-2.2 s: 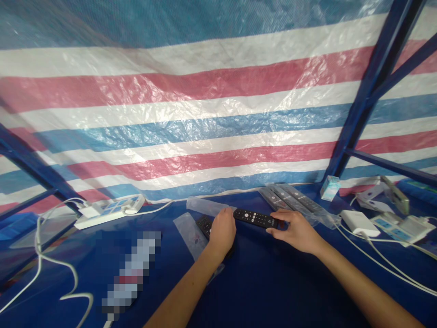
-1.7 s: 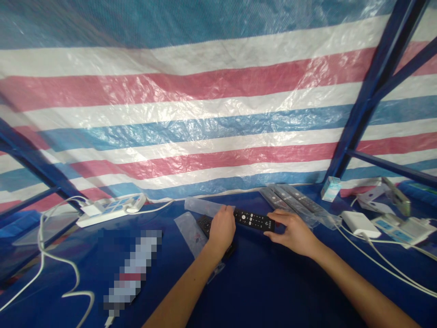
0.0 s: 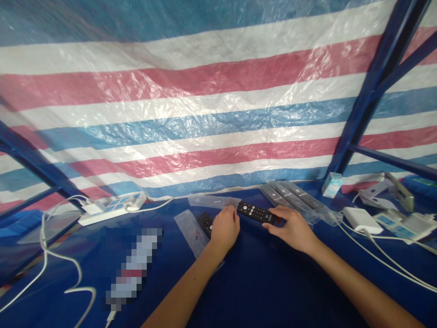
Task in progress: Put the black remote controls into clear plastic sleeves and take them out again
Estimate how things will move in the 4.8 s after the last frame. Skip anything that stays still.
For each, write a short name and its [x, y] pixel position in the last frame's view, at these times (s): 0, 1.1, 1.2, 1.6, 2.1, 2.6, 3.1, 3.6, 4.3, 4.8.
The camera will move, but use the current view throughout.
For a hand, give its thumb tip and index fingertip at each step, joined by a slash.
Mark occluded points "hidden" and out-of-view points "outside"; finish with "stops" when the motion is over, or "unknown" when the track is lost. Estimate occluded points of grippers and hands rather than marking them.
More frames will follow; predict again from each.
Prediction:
black remote control: [257, 213] [250, 224] [246, 222] [238, 219] [237, 222] [254, 207] [265, 201] stops
clear plastic sleeve: [213, 201] [218, 204] [219, 204] [229, 214] [241, 223] [252, 207] [267, 204] stops
black remote control: [206, 223] [206, 223] [206, 223] [206, 223] [206, 223] [206, 223] [206, 223] [217, 231] [252, 232] [248, 232]
clear plastic sleeve: [193, 234] [193, 234] [193, 234] [193, 234] [193, 234] [193, 234] [193, 234] [197, 229] [208, 211] [207, 211]
left hand: [234, 212]/[236, 215] [236, 222]/[238, 221] [237, 223]/[241, 221] [253, 233]/[256, 233] [240, 253]/[243, 253] [210, 270]/[207, 260] [198, 265]/[201, 266] [203, 251]/[207, 257] [226, 223]/[230, 230] [225, 224]/[230, 231]
right hand: [265, 222]/[269, 224] [264, 234]/[264, 232] [266, 232]/[265, 233] [262, 230]/[270, 233] [272, 223]/[265, 217] [257, 217]/[267, 218] [235, 230]/[247, 225] [245, 241]/[252, 238] [281, 243]/[291, 245] [268, 243]/[275, 244]

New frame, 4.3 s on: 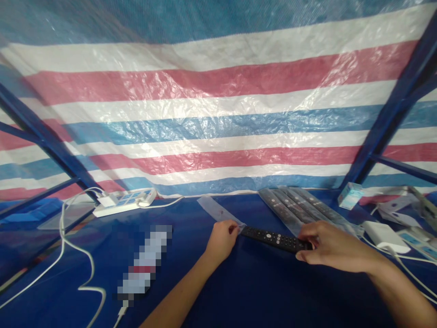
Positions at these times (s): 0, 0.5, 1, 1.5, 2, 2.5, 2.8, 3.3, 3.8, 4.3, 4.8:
black remote control: [276, 240] [269, 239] [251, 236] [245, 233] [246, 230] [239, 227] [264, 211] [267, 212] stops
clear plastic sleeve: [220, 212] [218, 213] [217, 211] [226, 216] [243, 228] [238, 225] [263, 210] [266, 212] [269, 215] stops
left hand: [237, 226]/[241, 233] [236, 227]/[241, 235] [241, 229]/[245, 236] [246, 234]/[250, 241] [267, 262]/[272, 262] [256, 282]/[258, 286] [254, 277]/[254, 282] [253, 274]/[250, 277] [251, 271]/[248, 272] [253, 272]/[247, 272] [256, 275]/[251, 273]
right hand: [298, 252]/[308, 256] [283, 251]/[290, 253] [260, 248]/[266, 248] [264, 250]/[269, 244] [270, 246]/[268, 244] [246, 242]/[254, 240] [267, 223]/[276, 226] [273, 220]/[280, 219] [271, 223]/[276, 224] [268, 225]/[273, 225] [279, 219]/[283, 222]

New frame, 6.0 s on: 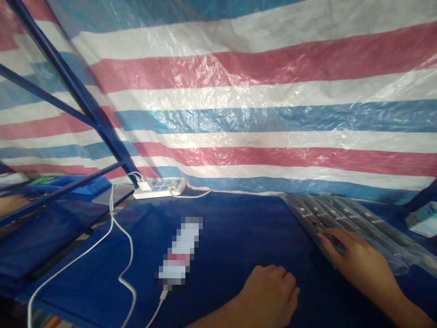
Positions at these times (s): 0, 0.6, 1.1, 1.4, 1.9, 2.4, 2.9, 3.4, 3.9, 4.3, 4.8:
black remote control: [309, 220] [309, 219] [306, 219] [298, 227] [281, 240] [282, 243] [279, 239] [279, 240] [279, 232] [286, 235] [291, 241]
clear plastic sleeve: [311, 222] [310, 220] [307, 220] [297, 227] [281, 241] [290, 252] [285, 245] [282, 243] [277, 229] [286, 225] [270, 188]
left hand: [297, 293]/[288, 290] [303, 302]/[293, 295] [306, 304]/[294, 296] [295, 282]/[289, 281] [252, 218]/[248, 213] [253, 212]/[255, 215] [251, 211]/[252, 213] [249, 206]/[252, 208] [254, 186]/[254, 192] [271, 177]/[269, 184] [258, 143]/[254, 152]
right hand: [321, 235]/[321, 234] [312, 232]/[321, 227] [311, 230]/[318, 232] [305, 241]/[314, 243] [290, 256]/[294, 253] [303, 246]/[300, 248] [307, 242]/[306, 244] [311, 240]/[309, 244] [303, 252]/[303, 243] [297, 268]/[299, 251] [296, 258]/[303, 261]

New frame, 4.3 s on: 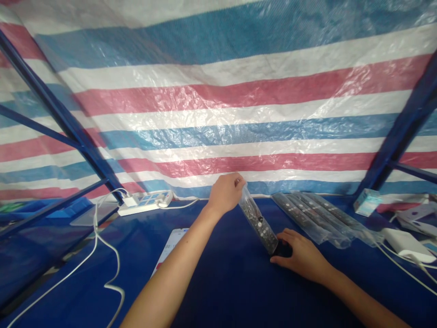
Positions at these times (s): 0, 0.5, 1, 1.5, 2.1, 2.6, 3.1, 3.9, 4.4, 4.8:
black remote control: [292, 211] [292, 211] [292, 211] [292, 211] [291, 209] [262, 228] [265, 231] [265, 232] [261, 221] [264, 219]
clear plastic sleeve: [297, 216] [297, 216] [297, 216] [297, 216] [292, 210] [263, 230] [270, 235] [270, 236] [259, 216] [261, 210]
black remote control: [265, 231] [269, 235] [261, 235] [230, 242] [229, 238] [234, 245] stops
clear plastic sleeve: [257, 220] [240, 190] [237, 247] [216, 249] [204, 231] [219, 254] stops
left hand: [243, 181]/[243, 188] [226, 156]/[225, 163] [216, 204]/[216, 211] [199, 215]/[201, 216] [241, 238]/[246, 237] [244, 209]/[244, 211] [241, 210]/[242, 210] [242, 207]/[244, 208] [239, 183]/[241, 186] [251, 175]/[253, 180]
right hand: [273, 257]/[275, 243] [271, 248]/[277, 250] [270, 250]/[278, 253] [236, 255]/[246, 254] [301, 226]/[303, 232] [277, 249]/[282, 260] [279, 230]/[290, 245] [281, 228]/[292, 242] [282, 231]/[290, 240] [274, 247]/[279, 238]

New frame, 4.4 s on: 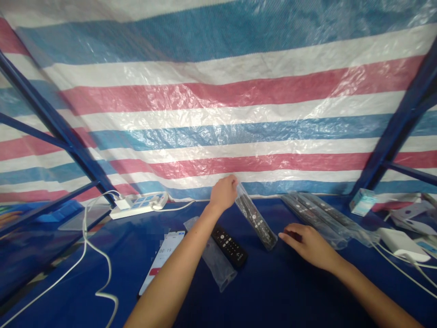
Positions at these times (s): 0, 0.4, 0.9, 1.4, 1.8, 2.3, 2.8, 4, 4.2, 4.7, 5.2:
black remote control: [257, 222] [261, 222] [267, 227] [263, 225] [259, 232] [244, 238] [249, 238] stops
clear plastic sleeve: [255, 218] [258, 213] [265, 208] [221, 170] [226, 241] [225, 238] [239, 249] [239, 243] stops
black remote control: [308, 214] [308, 214] [308, 214] [308, 214] [308, 214] [308, 214] [303, 211] [270, 226] [268, 228] [268, 221] [273, 219]
clear plastic sleeve: [313, 220] [313, 220] [313, 220] [313, 220] [313, 220] [313, 220] [304, 212] [274, 229] [272, 232] [269, 221] [270, 212]
left hand: [235, 184]/[238, 187] [247, 176]/[249, 182] [259, 168]/[260, 177] [180, 139]/[180, 146] [203, 207]/[204, 213] [198, 212]/[203, 213] [232, 230]/[231, 227] [241, 207]/[243, 203] [244, 206]/[243, 208] [243, 191]/[246, 191] [251, 177]/[253, 182]
right hand: [279, 232]/[287, 242] [271, 250]/[276, 239] [266, 246]/[269, 240] [274, 240]/[279, 244] [269, 243]/[277, 247] [261, 245]/[265, 238] [311, 226]/[311, 230] [287, 225]/[296, 239] [287, 226]/[295, 239] [289, 223]/[297, 237] [282, 245]/[287, 238]

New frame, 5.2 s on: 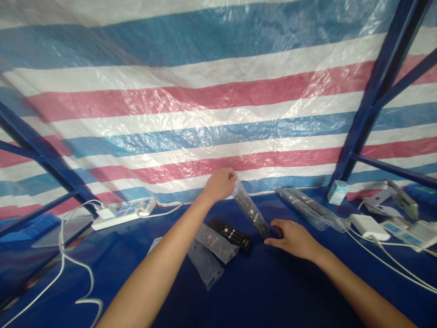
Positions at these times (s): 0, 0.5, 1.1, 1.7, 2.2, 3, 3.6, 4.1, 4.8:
black remote control: [254, 215] [257, 219] [257, 222] [249, 228] stops
clear plastic sleeve: [251, 209] [250, 199] [228, 221] [231, 225] [232, 226] [245, 237] stops
black remote control: [299, 204] [299, 204] [299, 204] [293, 201] [295, 204] [273, 213] [277, 217] [273, 218] [269, 214]
clear plastic sleeve: [303, 208] [303, 208] [303, 208] [295, 202] [296, 205] [272, 212] [280, 220] [275, 220] [272, 216]
left hand: [234, 177]/[236, 182] [240, 165]/[242, 171] [202, 190]/[199, 198] [200, 211]/[201, 212] [246, 236]/[246, 233] [250, 230]/[247, 228] [256, 196]/[256, 199] [250, 201]/[250, 201] [246, 197]/[249, 199]
right hand: [266, 239]/[271, 232] [263, 238]/[267, 236] [269, 234]/[274, 234] [297, 213]/[302, 210] [308, 218]/[304, 221] [288, 235]/[287, 243] [281, 216]/[289, 227] stops

